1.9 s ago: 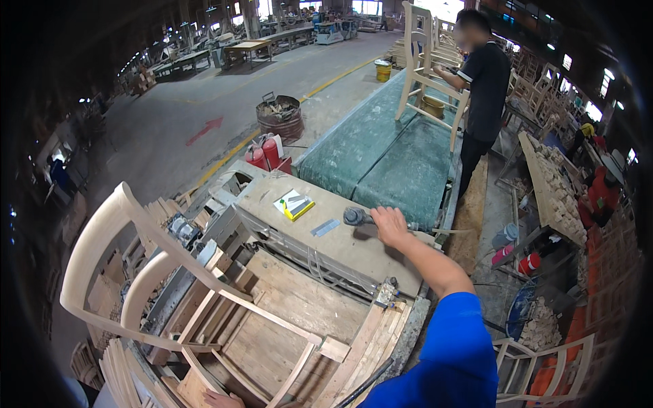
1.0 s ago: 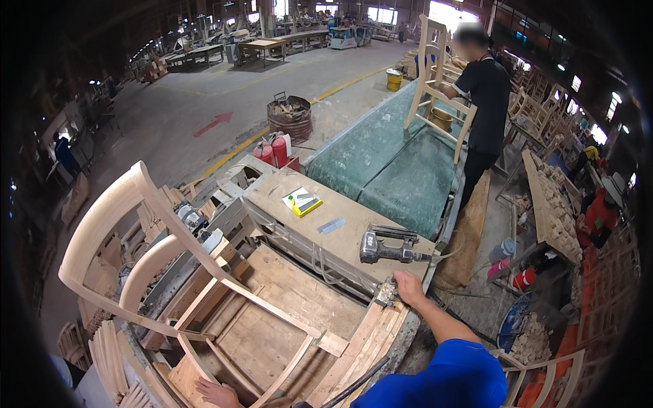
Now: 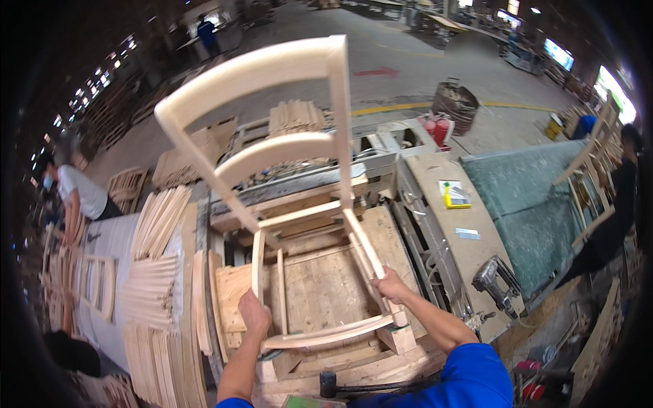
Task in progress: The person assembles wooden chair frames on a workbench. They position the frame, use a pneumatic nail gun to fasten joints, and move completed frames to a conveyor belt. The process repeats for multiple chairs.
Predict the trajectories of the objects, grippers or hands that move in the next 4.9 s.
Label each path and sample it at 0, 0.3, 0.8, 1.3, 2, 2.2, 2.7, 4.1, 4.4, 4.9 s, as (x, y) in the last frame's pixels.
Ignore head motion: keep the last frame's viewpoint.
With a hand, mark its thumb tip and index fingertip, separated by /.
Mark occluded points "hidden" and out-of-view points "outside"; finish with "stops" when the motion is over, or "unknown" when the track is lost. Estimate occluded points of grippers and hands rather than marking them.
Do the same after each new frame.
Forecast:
wooden chair frame: (304, 224) (303, 209) (359, 186) (589, 130) (610, 164) (601, 169) (590, 168) (563, 196) stops
left hand: (262, 306)/(252, 290) (258, 299)/(245, 281) (229, 328)/(214, 305) outside/(499, 365) (586, 223)/(583, 226) (578, 212)/(575, 218) (575, 195)/(572, 199) outside outside outside
right hand: (370, 281)/(373, 274) (393, 276)/(395, 269) (480, 327)/(484, 314) unknown

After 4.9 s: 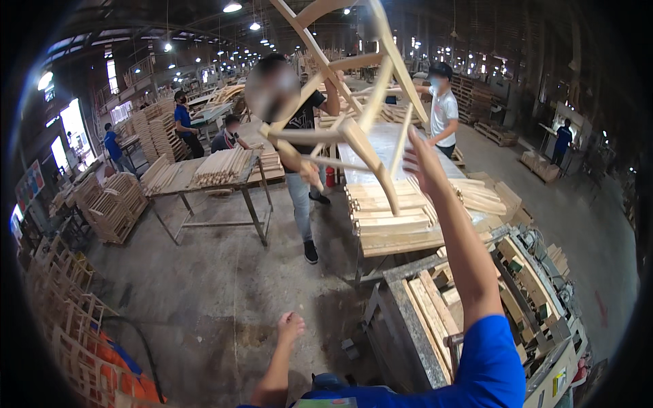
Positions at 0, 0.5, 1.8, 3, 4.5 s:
wooden chair frame: (347, 92) (396, 121) (564, 279) (529, 305) (519, 302)
left hand: (295, 311)/(296, 309) (303, 108)/(310, 118) (523, 269)/(515, 278) (495, 294)/(494, 287) (488, 285)/(499, 266)
right hand: (411, 131)/(403, 144) (475, 138)/(474, 134) (562, 338)/(559, 347) (523, 349)/(520, 353) (531, 368)/(519, 369)

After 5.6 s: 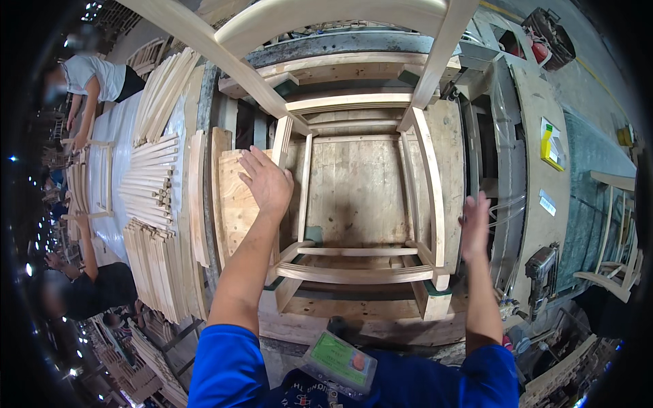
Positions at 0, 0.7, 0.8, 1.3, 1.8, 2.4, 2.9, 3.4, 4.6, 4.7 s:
wooden chair frame: (352, 117) (352, 117) (352, 117) (352, 117) (352, 117) (352, 117) (347, 125) (351, 130) (358, 122) (346, 120)
black rubber mallet: (345, 328) (345, 328) (345, 328) (345, 328) (345, 328) (360, 327) (496, 377) hidden (365, 326) (365, 326)
left hand: (282, 171)/(251, 148) (287, 167)/(255, 146) (284, 168)/(254, 148) (280, 164)/(259, 145) (286, 166)/(254, 146) (321, 180)/(299, 156) (361, 252)/(354, 253) (359, 253)/(349, 246) (351, 252)/(344, 243) (352, 253)/(346, 242)
right hand: (489, 201)/(480, 191) (514, 310)/(518, 312) (515, 308)/(518, 313) (511, 305)/(528, 297) (512, 311)/(528, 300) (377, 344)/(381, 333) (506, 386)/(495, 381) unknown

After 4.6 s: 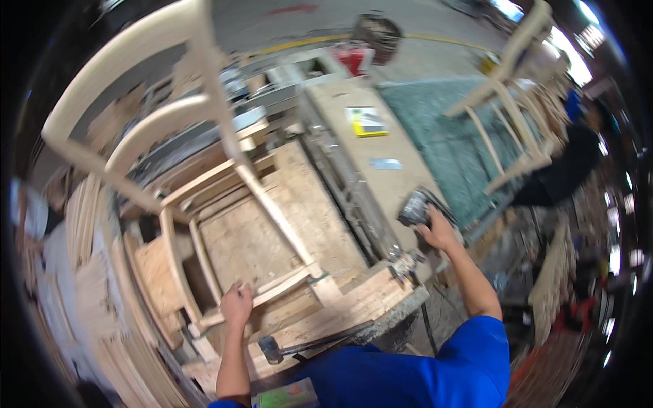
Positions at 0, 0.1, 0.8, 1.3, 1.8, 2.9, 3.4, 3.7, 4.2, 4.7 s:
pneumatic nail gun: (424, 211) (420, 209) (323, 236) (299, 244) (297, 246) (247, 185) (240, 197) (204, 197) (195, 193) (192, 193)
left hand: (246, 287)/(240, 285) (247, 287)/(240, 284) (341, 254)/(354, 250) (309, 250)/(326, 244) (306, 250)/(328, 243) (214, 204)/(228, 196) (217, 215)/(234, 213) (191, 226)/(201, 212) (184, 220)/(191, 208) (179, 223)/(189, 207)
right hand: (420, 225)/(429, 203) (411, 222)/(420, 197) (290, 233)/(303, 239) (270, 243)/(284, 252) (268, 248)/(284, 255) (239, 220)/(239, 207) (243, 221)/(242, 207) (211, 225)/(208, 219) (201, 217)/(196, 213) (196, 216)/(184, 212)

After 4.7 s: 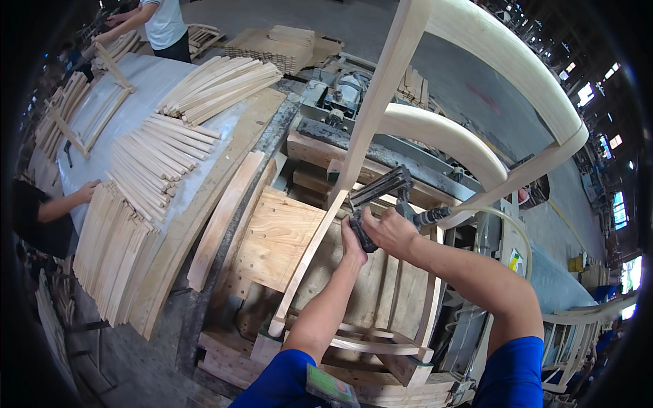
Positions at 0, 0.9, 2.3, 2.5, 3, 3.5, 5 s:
pneumatic nail gun: (385, 207) (337, 323) (342, 252) (338, 249) (330, 249) (377, 264) (314, 299)
left hand: (343, 213)/(365, 211) (313, 326)/(322, 325) (328, 226)/(317, 208) stops
right hand: (383, 235)/(372, 219) (350, 299)/(333, 303) (340, 242)/(334, 252) (336, 236)/(329, 245) (330, 240)/(325, 246) (383, 254)/(371, 261) (306, 289)/(312, 286)

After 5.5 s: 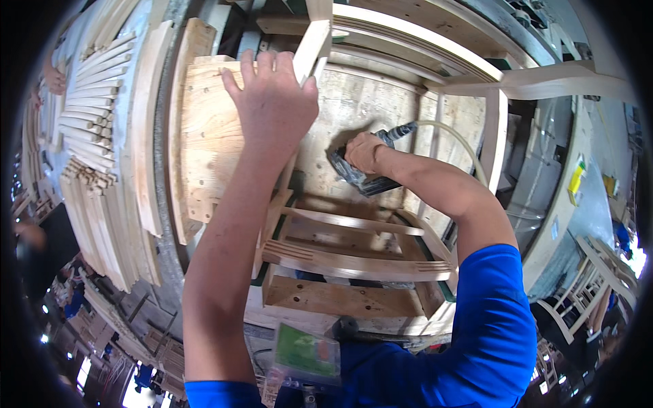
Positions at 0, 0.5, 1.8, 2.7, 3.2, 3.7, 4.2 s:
pneumatic nail gun: (365, 165) (402, 174) (564, 308) (529, 309) stops
wooden chair frame: (408, 66) (408, 66) (408, 66) (408, 66) (408, 66) (462, 48) (595, 65)
left hand: (304, 79)/(283, 55) (309, 79)/(290, 56) (275, 143)/(244, 91) (282, 154)/(238, 114) (275, 164)/(245, 121) (288, 141)/(278, 101) (305, 172)/(303, 113)
right hand: (356, 165)/(360, 160) (393, 186)/(394, 182) (554, 307)/(565, 300) (502, 312)/(506, 300) (479, 236)/(495, 218) (476, 210)/(477, 203) (547, 285)/(545, 273)

